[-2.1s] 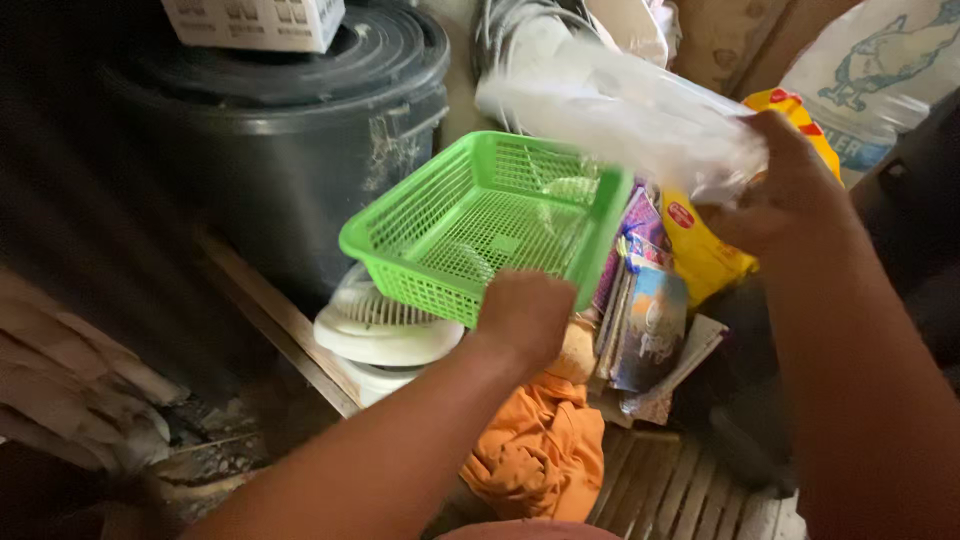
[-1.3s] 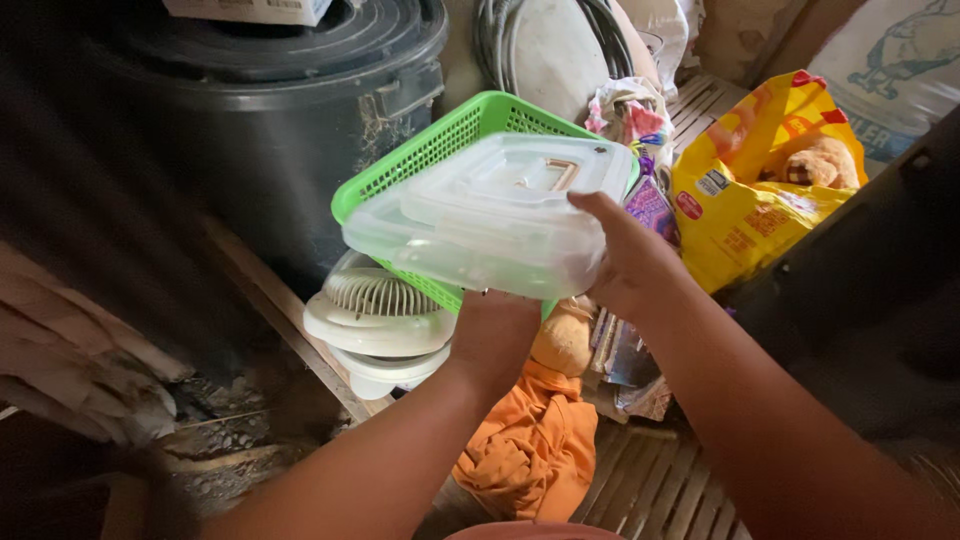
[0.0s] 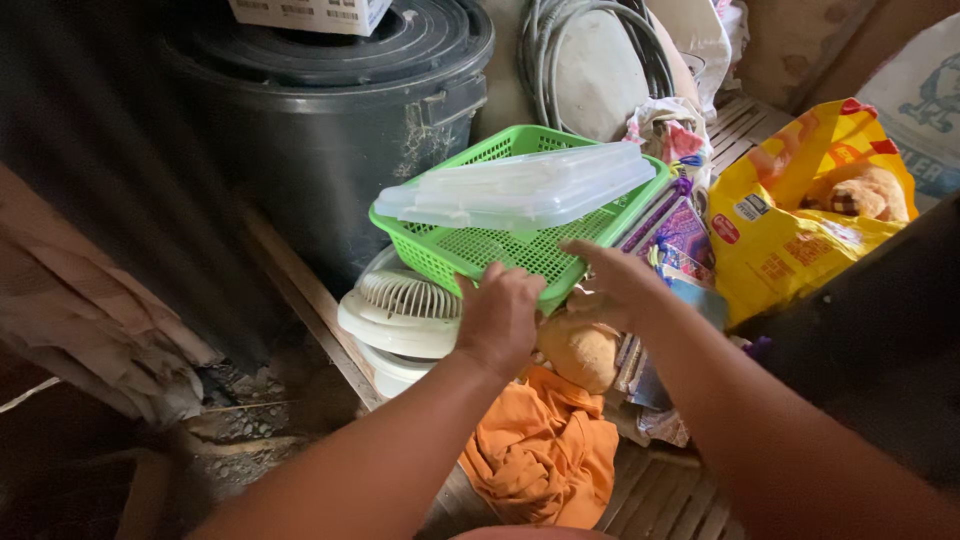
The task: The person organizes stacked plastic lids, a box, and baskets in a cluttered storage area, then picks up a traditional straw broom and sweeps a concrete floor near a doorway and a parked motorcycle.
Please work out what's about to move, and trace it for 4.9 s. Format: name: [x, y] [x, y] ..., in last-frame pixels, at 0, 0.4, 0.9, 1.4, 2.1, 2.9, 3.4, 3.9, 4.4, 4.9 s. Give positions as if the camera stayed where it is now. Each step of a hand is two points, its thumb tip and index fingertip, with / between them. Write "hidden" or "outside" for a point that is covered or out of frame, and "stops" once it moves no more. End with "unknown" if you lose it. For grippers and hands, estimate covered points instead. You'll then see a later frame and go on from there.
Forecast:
green plastic basket: [513, 222] [606, 152] [576, 73] [511, 54] [481, 35] [450, 41] [434, 33] [422, 25] [415, 26] [425, 28]
stack of clear plastic lids: [518, 186] [607, 106] outside outside outside outside outside outside outside outside
white cardboard box: [307, 15] [307, 15] [307, 15] [307, 15] [307, 15] outside outside outside outside outside
left hand: [530, 304]/[535, 307] [620, 251]/[641, 223] [472, 30]/outside outside outside outside outside outside outside outside
right hand: [570, 248]/[577, 262] [677, 184]/[693, 175] [663, 36]/[641, 37] [572, 3]/[559, 13] outside outside outside outside [560, 34]/[538, 80] outside/[469, 19]

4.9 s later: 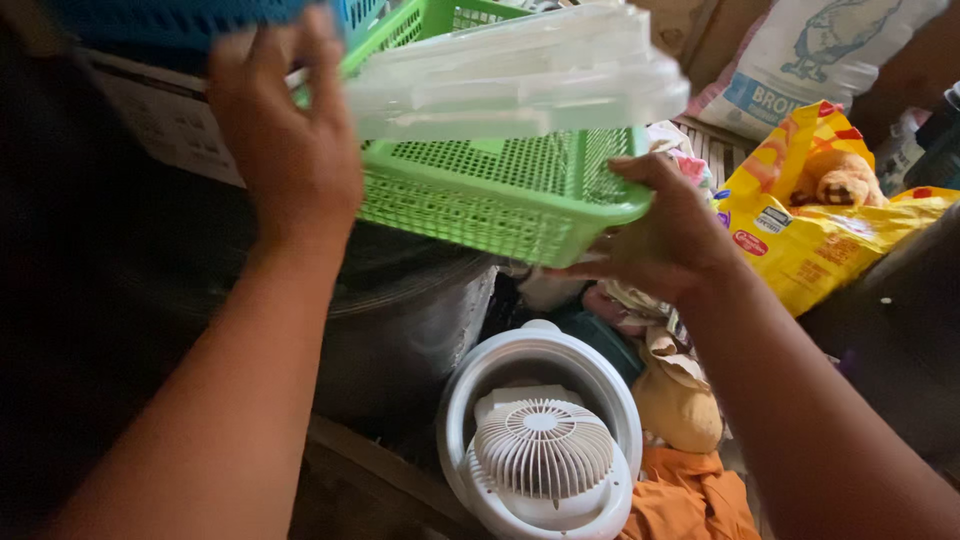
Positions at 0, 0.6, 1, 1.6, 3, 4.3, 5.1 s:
green plastic basket: [480, 158] [555, 138] [563, 109] [531, 53] [516, 184] [527, 265] [527, 265]
stack of clear plastic lids: [510, 75] [586, 30] outside hidden [492, 95] hidden hidden
left hand: [330, 38]/[335, 48] [496, 93]/outside [514, 17]/outside outside [437, 97]/[546, 36] [655, 485]/[645, 407] outside/[757, 527]
right hand: [624, 159]/[579, 161] [670, 103]/[620, 114] [679, 81]/[639, 98] [700, 29]/[654, 47] [639, 188]/[578, 203] [770, 448]/[760, 441] outside

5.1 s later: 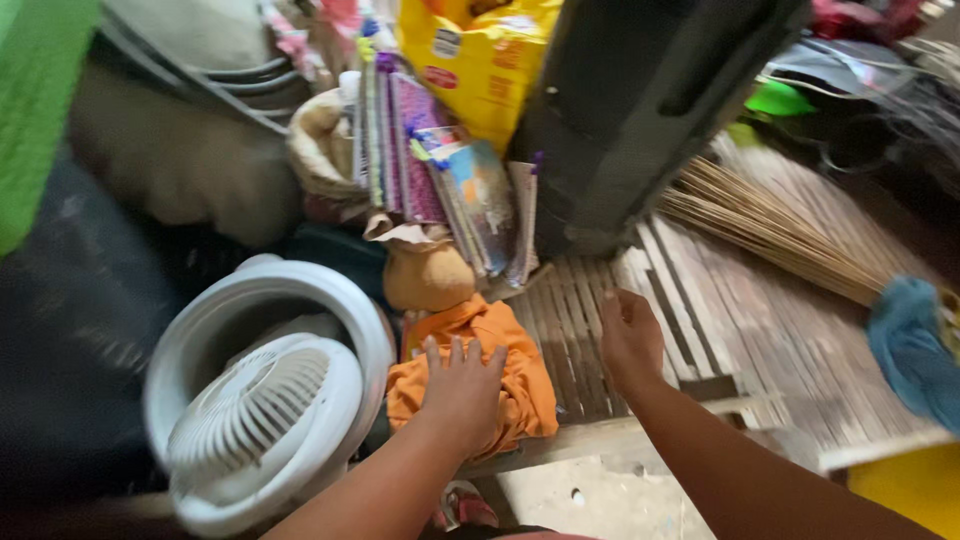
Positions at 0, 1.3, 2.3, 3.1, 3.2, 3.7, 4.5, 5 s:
left hand: [480, 407]/[496, 348] [842, 395]/[851, 333] outside outside outside outside/[953, 314] outside outside
right hand: [608, 292]/[616, 292] [958, 363]/[943, 364] outside outside outside outside/[956, 346] outside outside

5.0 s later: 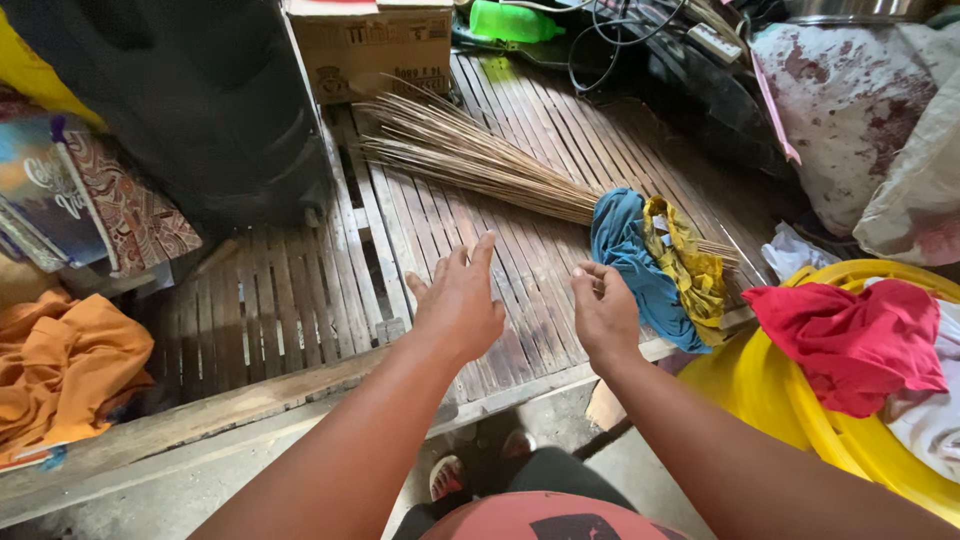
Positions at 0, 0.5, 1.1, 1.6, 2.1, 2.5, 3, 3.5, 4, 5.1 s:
bundle of blue and yellow cloths: [660, 267] [660, 267] [649, 253] [616, 250] [602, 275] [602, 275] [602, 275] [602, 275] hidden hidden
straw broom: [518, 171] [518, 171] [518, 171] [518, 171] [522, 201] [539, 205] [546, 200] [439, 216] [232, 355] outside
left hand: [494, 309]/[486, 236] [533, 250]/[517, 185] [607, 216]/[598, 174] [618, 226]/[611, 186] [612, 219]/[593, 182] [600, 200]/[576, 162] [545, 218]/[516, 161] [369, 361]/[293, 301] outside outside
right hand: [578, 275]/[581, 269] [585, 225]/[596, 212] [621, 269]/[664, 245] [608, 297]/[593, 271] [652, 259]/[657, 220] [654, 257]/[652, 235] [623, 258]/[611, 250] [425, 324]/[409, 334] outside outside

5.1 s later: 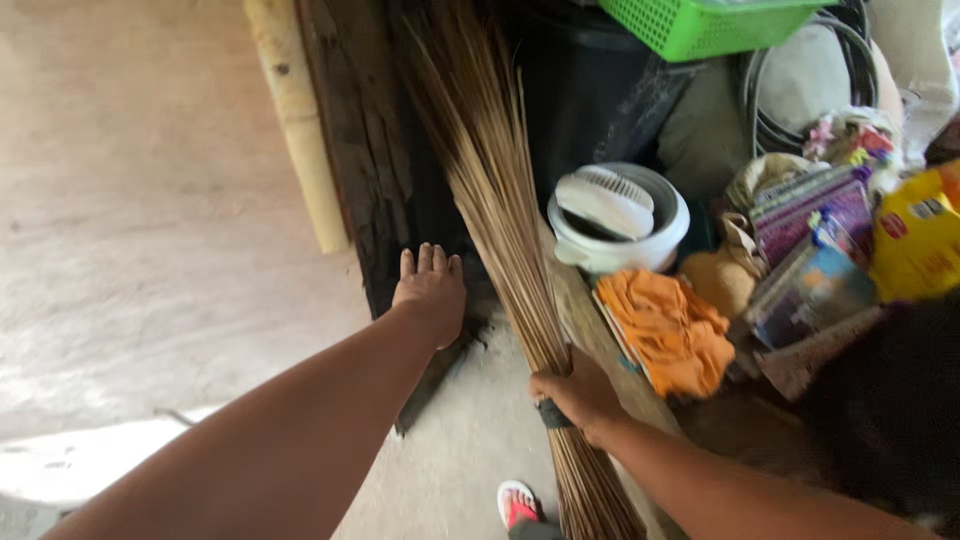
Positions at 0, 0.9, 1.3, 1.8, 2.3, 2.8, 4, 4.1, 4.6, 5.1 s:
straw broom: [518, 278] [463, 267] [427, 261] [352, 244] [307, 199] [332, 157] [210, 112] [181, 85] [190, 320] [13, 138]
worn plywood door: [187, 210] [151, 393] outside stops
left hand: [441, 322]/[453, 251] [419, 303]/[404, 287] [437, 305]/[386, 270] [335, 303]/[270, 269] [278, 244]/[203, 209] [264, 188]/[191, 154] [115, 228]/[17, 188] [78, 235]/outside [4, 264]/outside outside
right hand: [534, 386]/[544, 375] [546, 333]/[541, 316] [502, 323]/[499, 313] [422, 326]/[430, 290] [355, 273]/[365, 243] [346, 201]/[368, 171] [167, 160]/[192, 103] [132, 117]/[162, 44] [207, 331]/[204, 296] outside/[11, 99]

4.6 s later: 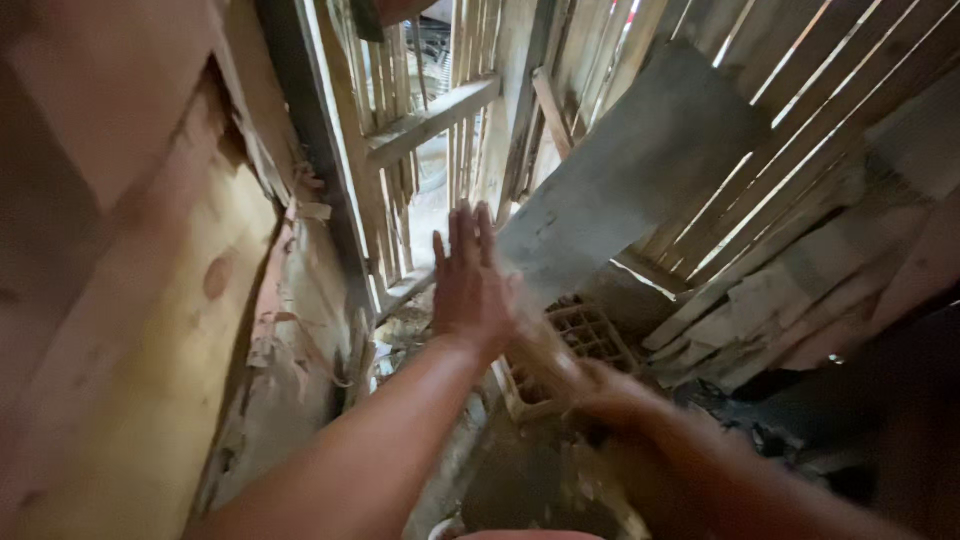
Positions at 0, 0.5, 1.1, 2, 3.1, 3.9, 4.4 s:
straw broom: [543, 353] [596, 165] [605, 305] [526, 303] [714, 236] [706, 95] outside
left hand: [517, 272]/[478, 209] [483, 280]/[436, 217] [508, 303]/[465, 237] [500, 298]/[449, 238] [620, 346]/[604, 271] [616, 232]/[610, 147] [634, 195]/[630, 106]
right hand: [559, 403]/[574, 355] [563, 213]/[638, 152] [616, 362]/[626, 305] [576, 386]/[579, 319] [718, 421]/[726, 375] [646, 242]/[686, 210] [812, 17]/outside

